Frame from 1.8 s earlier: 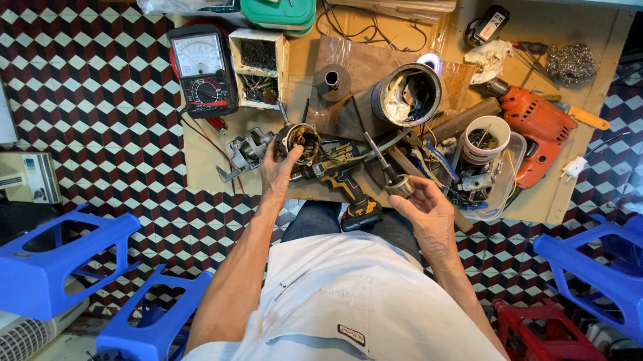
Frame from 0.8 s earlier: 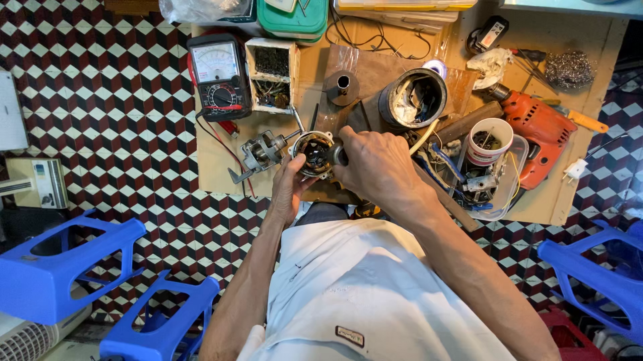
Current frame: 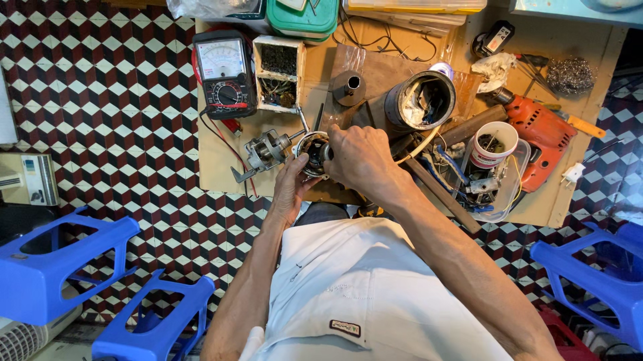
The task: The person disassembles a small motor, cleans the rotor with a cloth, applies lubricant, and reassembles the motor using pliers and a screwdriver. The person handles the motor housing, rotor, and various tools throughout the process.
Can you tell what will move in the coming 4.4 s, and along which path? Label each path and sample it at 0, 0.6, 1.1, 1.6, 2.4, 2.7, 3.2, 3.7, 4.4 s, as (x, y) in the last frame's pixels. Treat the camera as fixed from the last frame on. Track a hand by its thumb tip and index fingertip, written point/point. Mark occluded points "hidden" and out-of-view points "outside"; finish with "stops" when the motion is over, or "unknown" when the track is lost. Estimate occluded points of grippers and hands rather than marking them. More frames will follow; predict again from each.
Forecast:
motor housing with copper stator windings: (314, 153) (314, 155) (320, 155) (315, 154) (282, 141) (269, 132) (292, 158) (315, 146) (330, 138)
metal rotor with long shaft: (328, 153) (321, 156) (316, 159) (317, 154) (281, 138) (268, 129) (292, 154) (316, 143) (329, 137)
left hand: (302, 158)/(309, 151) (307, 158)/(313, 151) (304, 159)/(311, 145) (299, 159)/(303, 146) (261, 142)/(281, 130) (245, 133)/(267, 119) (272, 153)/(292, 143) (293, 144)/(309, 126) (306, 136)/(334, 116)
right hand: (331, 162)/(341, 145) (322, 161)/(333, 148) (327, 165)/(344, 160) (385, 157)/(392, 148) (395, 201)/(398, 198) (384, 208)/(392, 200) (432, 177)/(428, 174) (607, 125)/(596, 120) (516, 164)/(507, 161)

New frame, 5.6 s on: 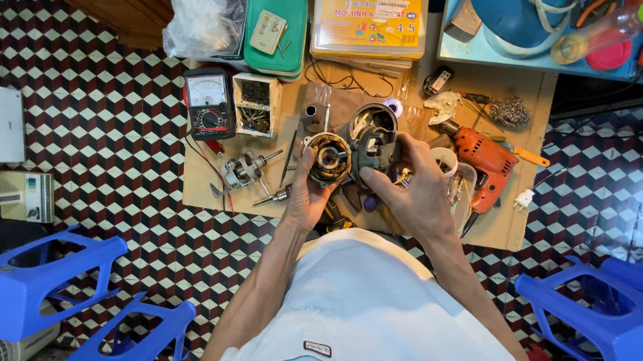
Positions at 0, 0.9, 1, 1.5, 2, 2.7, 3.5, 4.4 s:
motor housing with copper stator windings: (329, 157) (318, 158) (318, 158) (315, 158) (320, 157) (336, 159) (324, 158) (339, 164)
metal rotor with long shaft: (331, 157) (323, 157) (323, 157) (321, 158) (325, 158) (342, 161) (328, 158) (344, 165)
round metal motor end cap: (375, 155) (340, 152) (338, 152) (329, 155) (348, 152) (400, 157) (463, 185) (440, 207)
left hand: (307, 152)/(325, 142) (292, 150)/(316, 139) (292, 150)/(317, 140) (292, 151)/(314, 142) (288, 150)/(310, 139) (308, 145)/(323, 140) (303, 146)/(322, 141) (318, 153)/(328, 149)
right hand: (367, 176)/(393, 136) (333, 169)/(368, 130) (328, 169)/(365, 129) (321, 173)/(358, 128) (354, 159)/(374, 131) (436, 154)/(413, 141) (495, 187)/(470, 169) (384, 182)/(386, 175)

